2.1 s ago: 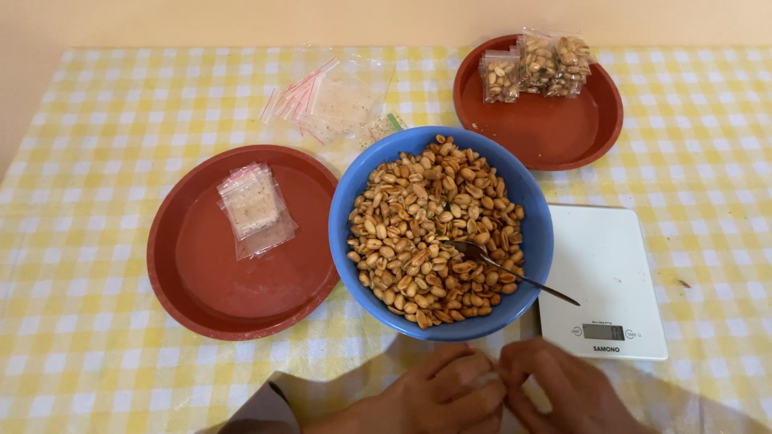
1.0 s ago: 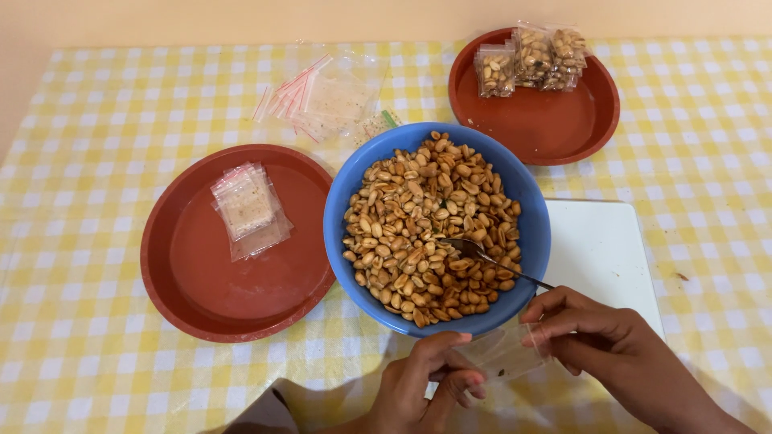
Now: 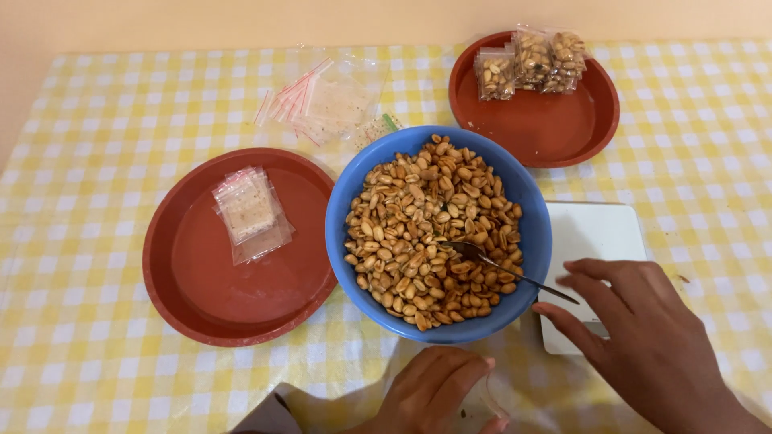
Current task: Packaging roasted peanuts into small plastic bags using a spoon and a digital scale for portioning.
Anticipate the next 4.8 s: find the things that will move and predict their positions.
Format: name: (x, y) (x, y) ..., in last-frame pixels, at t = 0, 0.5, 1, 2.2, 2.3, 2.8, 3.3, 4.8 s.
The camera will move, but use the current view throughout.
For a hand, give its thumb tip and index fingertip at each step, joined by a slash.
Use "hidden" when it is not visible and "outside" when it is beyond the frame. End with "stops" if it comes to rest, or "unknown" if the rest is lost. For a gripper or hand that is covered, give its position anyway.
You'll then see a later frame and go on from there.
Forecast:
metal spoon: (510, 272) (529, 285) (517, 279) (515, 392) (516, 387) (565, 381) (537, 383) (518, 291)
small clear zip bag: (480, 400) (473, 397) (465, 391) (464, 386) (463, 384) (478, 380) (469, 391) (463, 390)
left hand: (505, 417)/(489, 362) (497, 404)/(486, 362) (488, 393)/(475, 355) (499, 395)/(470, 350) (499, 398)/(469, 350) (505, 406)/(479, 358) (509, 410)/(484, 352) (506, 409)/(482, 349)
right hand: (542, 309)/(562, 277) (560, 303)/(543, 287) (552, 283)/(519, 277) (553, 424)/(524, 405) (562, 422)/(533, 399) (626, 392)/(585, 390) (576, 387)/(553, 390) (551, 294)/(525, 299)

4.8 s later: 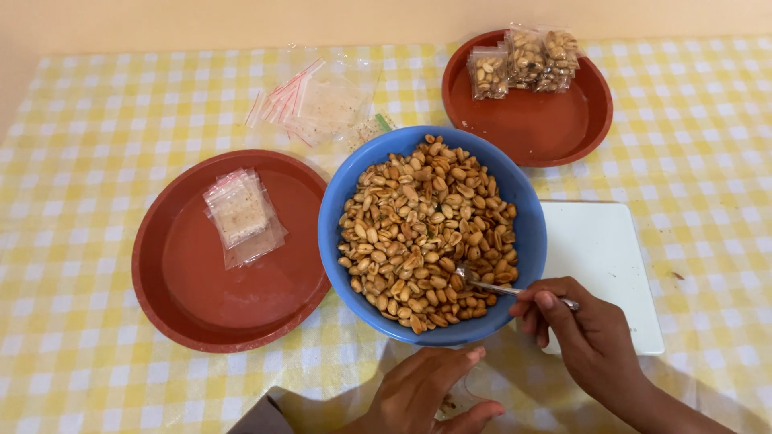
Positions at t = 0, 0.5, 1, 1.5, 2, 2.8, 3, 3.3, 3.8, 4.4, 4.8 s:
metal spoon: (513, 292) (549, 280) (581, 331) (541, 364) (502, 390) (579, 379) (589, 379) (569, 376) (579, 367) (587, 368) (581, 367)
small clear zip bag: (458, 393) (454, 388) (449, 379) (456, 379) (461, 386) (506, 389) (502, 386) (497, 380) (496, 379) (499, 383) (498, 387)
left hand: (502, 411)/(477, 352) (498, 401)/(461, 349) (489, 394)/(443, 334) (498, 402)/(456, 341) (500, 399)/(465, 355) (502, 418)/(502, 366) (498, 416)/(499, 367) (494, 407)/(497, 361) (491, 405)/(494, 356) (486, 393)/(493, 360) (487, 392)/(495, 360)
right hand: (547, 294)/(521, 299) (602, 261)/(565, 281) (665, 294)/(619, 328) (581, 343)/(551, 370) (513, 403)/(494, 393) (591, 381)/(572, 386) (604, 385)/(581, 377) (575, 373)/(553, 378) (594, 368)/(573, 369) (603, 367)/(579, 373) (597, 362)/(575, 368)

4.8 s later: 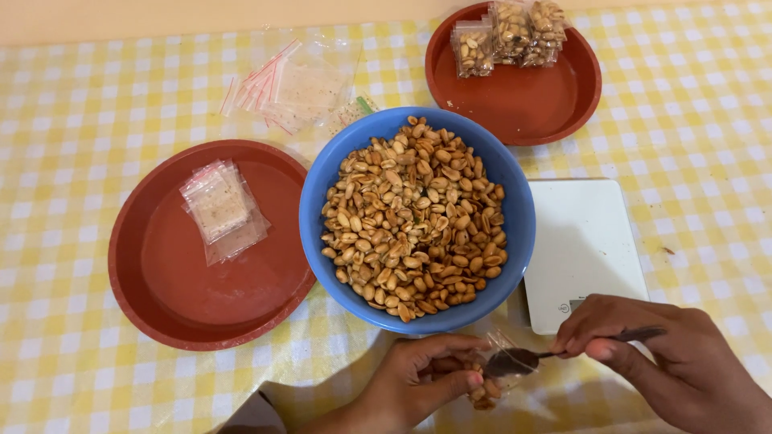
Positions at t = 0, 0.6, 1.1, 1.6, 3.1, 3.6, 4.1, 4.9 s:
metal spoon: (573, 350) (549, 367) (590, 259) (508, 246) (496, 253) (513, 242) (515, 249) (526, 244)
small clear zip bag: (491, 373) (468, 409) (463, 404) (464, 393) (460, 381) (458, 385) (465, 376) (459, 383)
left hand: (479, 378)/(488, 345) (470, 362)/(464, 391) (465, 355)/(469, 379) (454, 354)/(489, 361) (460, 361)/(490, 361) (461, 365)/(489, 363) (461, 360)/(489, 358) (465, 355)/(496, 360)
right hand: (589, 345)/(568, 351) (571, 347)/(535, 371) (616, 249)/(589, 258) (532, 242)/(511, 237) (515, 242)/(491, 256) (540, 224)/(512, 241) (541, 227)/(518, 249) (550, 230)/(524, 248)

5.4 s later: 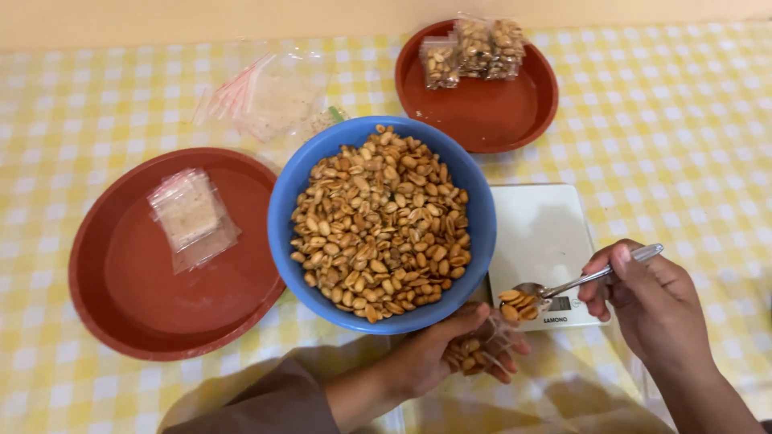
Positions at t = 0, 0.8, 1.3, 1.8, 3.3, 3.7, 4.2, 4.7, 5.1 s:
metal spoon: (583, 280) (559, 312) (589, 307) (473, 281) (464, 257) (475, 244) (598, 267) (570, 307) (583, 302)
small clear zip bag: (479, 345) (484, 327) (487, 331) (477, 335) (485, 332) stops
left hand: (485, 307)/(521, 331) (493, 292)/(522, 321) (493, 294)/(519, 328) (499, 298)/(528, 327) (492, 293)/(525, 329) (499, 295)/(527, 323) (495, 292)/(527, 320) stops
right hand: (620, 250)/(590, 272) (579, 307)/(555, 315) (612, 302)/(588, 311) (492, 299)/(466, 281) (482, 251)/(462, 259) (495, 229)/(476, 242) (639, 242)/(610, 257) (594, 295)/(566, 307) (608, 301)/(583, 299)

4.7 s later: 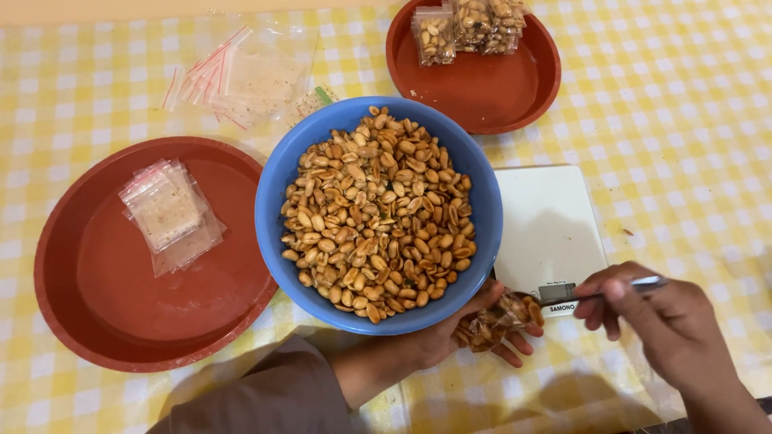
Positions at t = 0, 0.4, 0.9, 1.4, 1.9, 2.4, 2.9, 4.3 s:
metal spoon: (581, 298) (597, 293) (652, 312) (597, 324) (584, 330) (647, 363) hidden (682, 330)
left hand: (503, 283)/(537, 321) (500, 282)/(532, 329) (497, 277)/(525, 303) (492, 280)/(504, 281) (491, 282)/(487, 267) (498, 277)/(530, 305) (493, 276)/(521, 298) (509, 294)/(521, 314)
right hand: (608, 285)/(576, 297) (625, 293)/(596, 289) (688, 287)/(652, 313) (629, 309)/(606, 319) (620, 316)/(589, 326) (668, 320)/(647, 365) (505, 377)/(499, 361) (757, 333)/(658, 290)

